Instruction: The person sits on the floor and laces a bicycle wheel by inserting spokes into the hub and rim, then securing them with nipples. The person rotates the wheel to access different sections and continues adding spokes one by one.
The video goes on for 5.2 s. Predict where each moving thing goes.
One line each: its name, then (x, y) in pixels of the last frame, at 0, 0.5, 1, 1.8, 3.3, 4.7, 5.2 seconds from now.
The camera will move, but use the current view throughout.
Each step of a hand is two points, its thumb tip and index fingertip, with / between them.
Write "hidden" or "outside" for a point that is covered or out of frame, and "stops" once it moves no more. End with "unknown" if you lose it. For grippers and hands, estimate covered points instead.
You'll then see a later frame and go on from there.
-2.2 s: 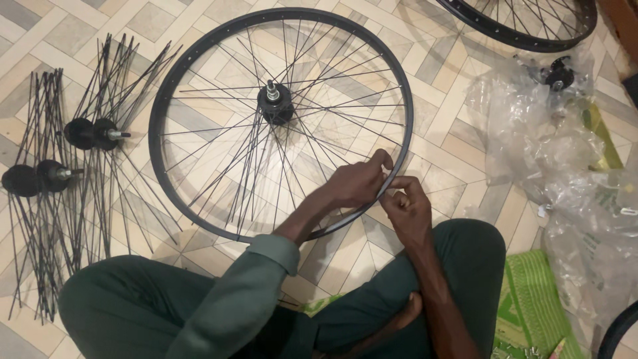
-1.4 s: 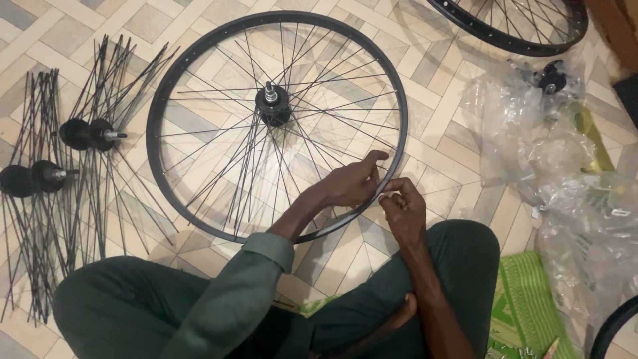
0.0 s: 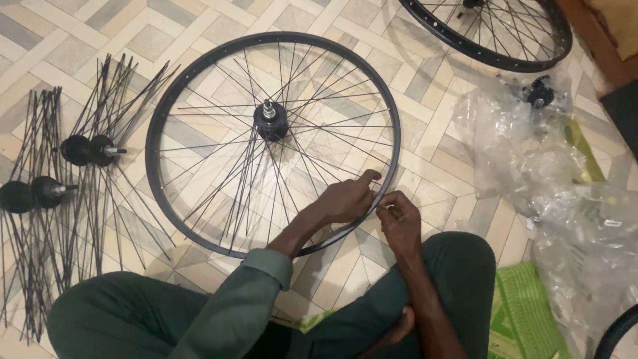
left hand: (372, 195)/(377, 173) (370, 197)/(378, 173) (380, 170)/(387, 154) (370, 195)/(371, 192) (370, 199)/(368, 189) (374, 191)/(380, 174) (374, 193)/(382, 164)
right hand: (379, 209)/(380, 208) (373, 210)/(379, 207) (387, 209)/(383, 199) (395, 203)/(395, 197) (377, 210)/(383, 205) stops

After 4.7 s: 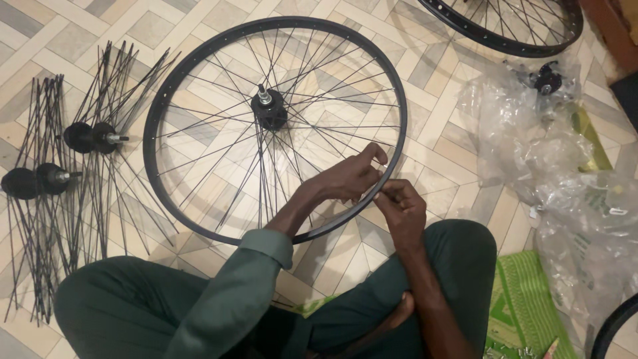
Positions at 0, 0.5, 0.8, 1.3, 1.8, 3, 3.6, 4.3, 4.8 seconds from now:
left hand: (374, 177)/(381, 160) (375, 178)/(382, 150) (376, 178)/(384, 150) (376, 177)/(382, 149) (374, 177)/(382, 152) (277, 144)/(279, 146) (253, 146)/(255, 150) (285, 116)/(260, 115) (283, 126)/(269, 123)
right hand: (376, 196)/(381, 189) (377, 195)/(381, 189) (378, 194)/(382, 188) (377, 195)/(381, 190) (380, 195)/(382, 190) (377, 189)/(380, 188) (377, 189)/(381, 189) (377, 188)/(381, 188) (382, 183)/(384, 182)

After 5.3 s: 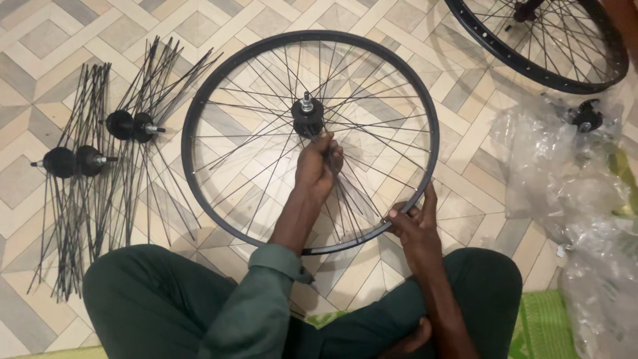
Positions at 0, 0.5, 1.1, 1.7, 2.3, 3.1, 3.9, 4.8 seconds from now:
black spoked bicycle wheel: (309, 133) (306, 135) (308, 138) (310, 139) (309, 139) (308, 140) (307, 141) (306, 148)
left hand: (326, 132)/(331, 134) (327, 125)/(327, 122) (289, 146)/(277, 134) (286, 157)/(290, 150) (337, 156)/(339, 167) (356, 157)/(365, 153) (362, 157)/(354, 146) (371, 166)/(368, 173)
right hand: (392, 212)/(425, 179) (401, 205)/(426, 174) (406, 203)/(429, 173) (405, 205)/(429, 175) (425, 198)/(429, 177) (425, 194)/(425, 179) (452, 202)/(450, 194) outside/(511, 358)

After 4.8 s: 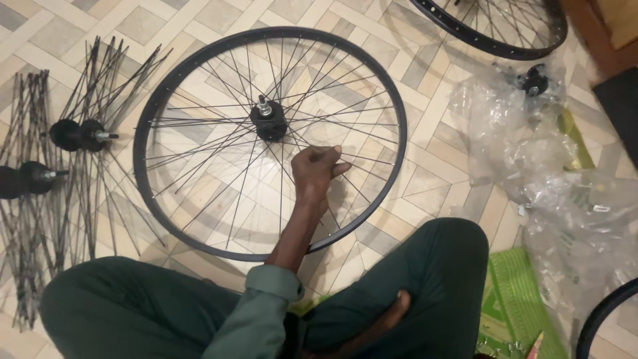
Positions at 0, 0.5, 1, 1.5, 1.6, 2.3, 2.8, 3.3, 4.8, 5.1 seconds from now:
left hand: (337, 145)/(335, 153) (335, 142)/(332, 147) (333, 137)/(332, 144) (357, 166)/(353, 155) (371, 179)/(374, 172) (382, 172)/(377, 177) (381, 173)/(377, 179) (383, 175)/(385, 158) (379, 171)/(384, 147) (380, 170)/(386, 148)
right hand: (489, 315)/(488, 313) (511, 256)/(512, 247) (395, 179)/(392, 174) (395, 181)/(393, 176) (396, 181)/(393, 175) (392, 178)/(398, 174) (389, 184)/(395, 180) (387, 187)/(392, 179) (398, 200)/(397, 192) (386, 207)/(380, 215)

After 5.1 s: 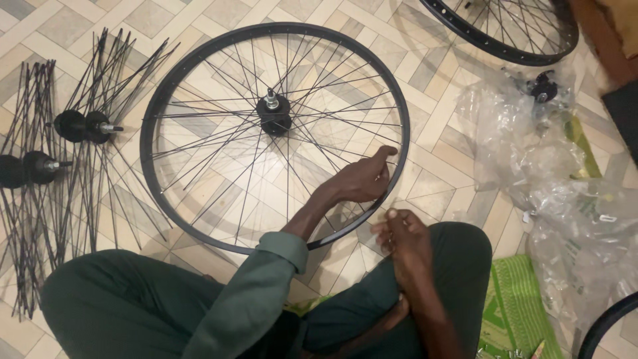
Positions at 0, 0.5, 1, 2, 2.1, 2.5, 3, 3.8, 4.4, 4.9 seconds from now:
left hand: (386, 174)/(393, 151) (368, 192)/(370, 182) (366, 195)/(367, 197) (370, 192)/(366, 196) (371, 190)/(367, 195) (373, 188)/(368, 192) (373, 188)/(369, 192) (374, 185)/(371, 189) (375, 185)/(372, 187) (382, 180)/(382, 168)
right hand: (391, 211)/(385, 219) (375, 201)/(372, 217) (397, 202)/(393, 199) (369, 215)/(374, 211) (375, 204)/(382, 202) (379, 200)/(385, 196) (376, 200)/(384, 199) (380, 197)/(388, 197) (382, 195)/(392, 191) (377, 197)/(382, 191)

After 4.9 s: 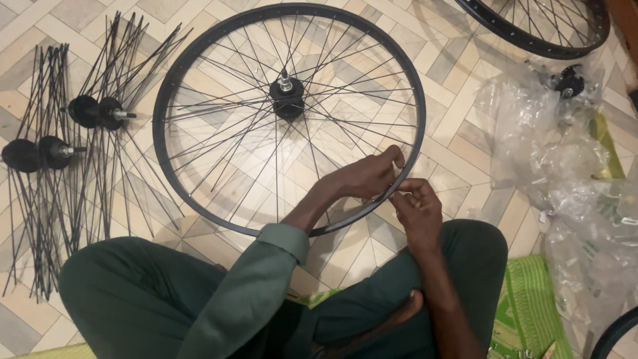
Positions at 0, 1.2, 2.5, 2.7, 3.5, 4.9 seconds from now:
left hand: (398, 177)/(398, 164) (394, 181)/(400, 151) (250, 133)/(251, 118) (267, 138)/(263, 126) (353, 160)/(322, 146) (400, 175)/(397, 177)
right hand: (392, 194)/(398, 188) (392, 192)/(396, 189) (392, 195)/(395, 191) (394, 191)/(395, 191) (405, 173)/(403, 172) (419, 188)/(414, 184)

